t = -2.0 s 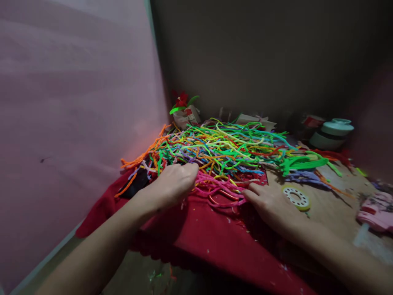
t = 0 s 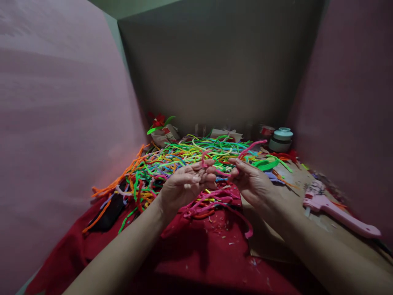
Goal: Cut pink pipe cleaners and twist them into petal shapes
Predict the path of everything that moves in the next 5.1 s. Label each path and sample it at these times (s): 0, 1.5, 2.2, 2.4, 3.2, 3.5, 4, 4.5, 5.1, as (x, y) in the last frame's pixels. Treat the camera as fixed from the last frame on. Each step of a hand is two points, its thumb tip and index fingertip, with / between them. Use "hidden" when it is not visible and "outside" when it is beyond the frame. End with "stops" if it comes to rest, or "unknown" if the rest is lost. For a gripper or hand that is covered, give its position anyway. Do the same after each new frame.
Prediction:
pink pipe cleaner: (228, 174) (219, 194) (239, 225) (246, 213) (237, 213) (239, 212) (240, 210) (235, 207) (234, 207)
scissors with red and yellow handles: hidden hidden hidden hidden (207, 204) (207, 204) (212, 207) (199, 179) (207, 171)
bunch of pink pipe cleaners: (212, 202) (212, 202) (212, 202) (212, 202) (198, 182) (197, 180) (192, 185) stops
left hand: (202, 179)/(210, 162) (178, 154)/(177, 152) (202, 163)/(205, 164) (210, 169)/(212, 170) (201, 181)/(199, 181) (200, 185)/(202, 182) (206, 206)/(204, 207) (208, 193)/(202, 193) (226, 184)/(218, 181)
right hand: (235, 161)/(232, 160) (276, 201)/(273, 204) (234, 190)/(212, 188) (213, 189)/(217, 196) (218, 196)/(221, 200) (220, 196)/(223, 202) (222, 195)/(223, 198) (221, 194)/(224, 198) (220, 197)/(226, 202)

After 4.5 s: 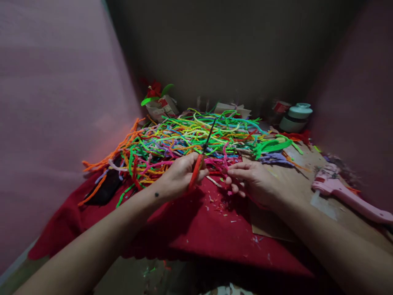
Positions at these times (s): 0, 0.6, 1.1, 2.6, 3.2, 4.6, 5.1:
pink pipe cleaner: (241, 187) (241, 188) (238, 190) (235, 203) (248, 214) (249, 217) (226, 211)
scissors with red and yellow handles: (202, 156) (212, 147) (208, 144) hidden (214, 175) (203, 169) (217, 159)
left hand: (211, 172)/(204, 171) (233, 162)/(224, 159) (230, 161)/(223, 157) unknown
right hand: (226, 173)/(228, 177) (225, 177)/(231, 182) (228, 171)/(229, 175) (247, 154)/(248, 156) (248, 166)/(252, 165) (236, 170)/(241, 175) (232, 169)/(238, 177)

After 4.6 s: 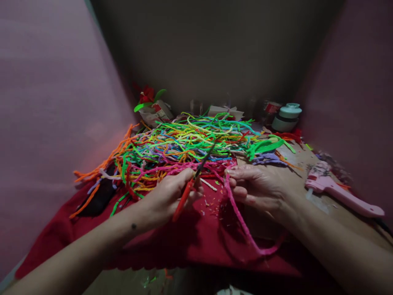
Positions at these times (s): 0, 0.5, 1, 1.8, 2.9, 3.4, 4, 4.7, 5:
pink pipe cleaner: (242, 221) (219, 216) (199, 221) (205, 214) (196, 214) stops
scissors with red and yellow handles: (196, 175) (208, 164) (206, 160) (214, 182) (202, 186) stops
left hand: (201, 192)/(200, 191) (230, 187)/(221, 184) (220, 180)/(218, 181) (196, 196)/(201, 197) (185, 196)/(189, 198) stops
right hand: (228, 174)/(233, 178) (224, 174)/(230, 181) (229, 170)/(230, 171) (229, 167)/(229, 168) (229, 173)/(226, 173) (229, 175)/(228, 174) stops

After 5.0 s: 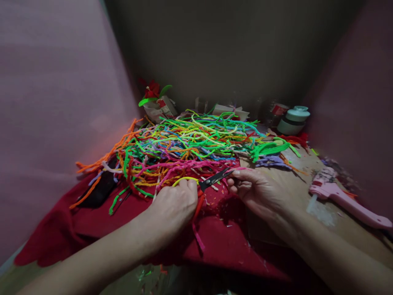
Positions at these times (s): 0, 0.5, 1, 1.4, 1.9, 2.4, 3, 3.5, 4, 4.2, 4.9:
pink pipe cleaner: (196, 211) (192, 205) (205, 214) (203, 215) (208, 205) (214, 204) (215, 204) (214, 209) (213, 210) (212, 210) (206, 211)
scissors with red and yellow handles: (203, 186) (197, 174) (212, 171) (209, 167) (210, 169) (208, 188) (206, 191) (205, 192) (205, 193) (204, 192) (212, 176)
left hand: (183, 193)/(187, 196) (194, 188)/(195, 189) (225, 194)/(213, 195) (220, 188)/(218, 195) (219, 185)/(214, 189) (190, 198)/(195, 201) (188, 198)/(192, 200) (188, 200)/(192, 204) (187, 200)/(192, 204) (186, 199)/(190, 203) (225, 196)/(216, 198)

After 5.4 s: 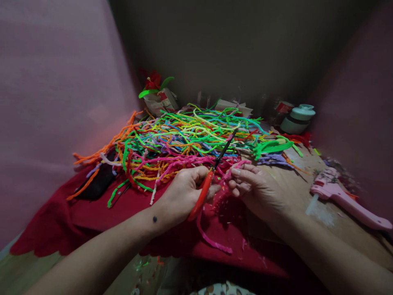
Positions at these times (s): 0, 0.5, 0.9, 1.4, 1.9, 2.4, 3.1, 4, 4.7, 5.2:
pink pipe cleaner: (204, 201) (212, 204) (212, 206) (207, 205) (207, 203) (204, 206) (203, 203) (211, 202) (210, 193) (215, 192)
scissors with red and yellow handles: (212, 172) (207, 189) (204, 189) (203, 189) (204, 188) (202, 185) (203, 186) (209, 167) (212, 172) (204, 175)
left hand: (225, 187)/(211, 190) (186, 194)/(189, 199) (185, 195)/(189, 199) (185, 194)/(188, 199) (186, 197)/(189, 201) (184, 193)/(189, 197) (184, 193)/(188, 198) (225, 182)/(222, 208) (224, 190)/(216, 198) (215, 194)/(206, 212)
right hand: (233, 172)/(234, 172) (236, 168)/(239, 170) (233, 169)/(237, 171) (233, 172)/(234, 172) (234, 172)/(235, 174) (234, 170)/(235, 172) (233, 172)/(234, 173) (228, 177)/(230, 178) (234, 168)/(236, 170) (251, 151)/(247, 155)

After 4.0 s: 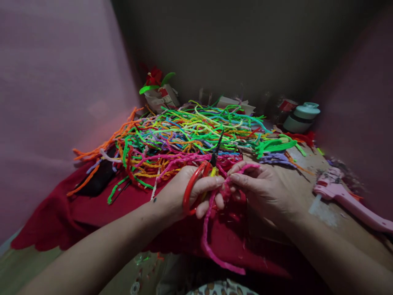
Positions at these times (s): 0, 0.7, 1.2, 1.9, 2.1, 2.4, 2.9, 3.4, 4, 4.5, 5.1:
pink pipe cleaner: (212, 201) (211, 191) (216, 190) (229, 177) (228, 176) (231, 177) (231, 177) (237, 171) (239, 171) (237, 172) (235, 170)
scissors with red and yellow handles: (211, 165) (213, 171) (206, 174) (208, 170) (202, 167) (206, 170) (206, 168) (199, 172) (204, 191) (202, 190) (198, 178)
left hand: (227, 181)/(224, 207) (226, 189)/(217, 197) (216, 193)/(206, 211) (219, 188)/(214, 204) (215, 188)/(211, 202) (218, 191)/(212, 199) (220, 185)/(216, 192) (195, 186)/(196, 188) (190, 203)/(191, 205) (187, 201)/(189, 203) (203, 196)/(199, 198)
right hand: (230, 176)/(232, 177) (236, 166)/(238, 169) (254, 149)/(249, 153) (227, 175)/(227, 180) (230, 172)/(230, 175) (225, 179)/(225, 179) (225, 181)/(224, 183) (232, 173)/(231, 176) (232, 174)/(233, 174) (232, 176)/(235, 177) (232, 172)/(233, 175)

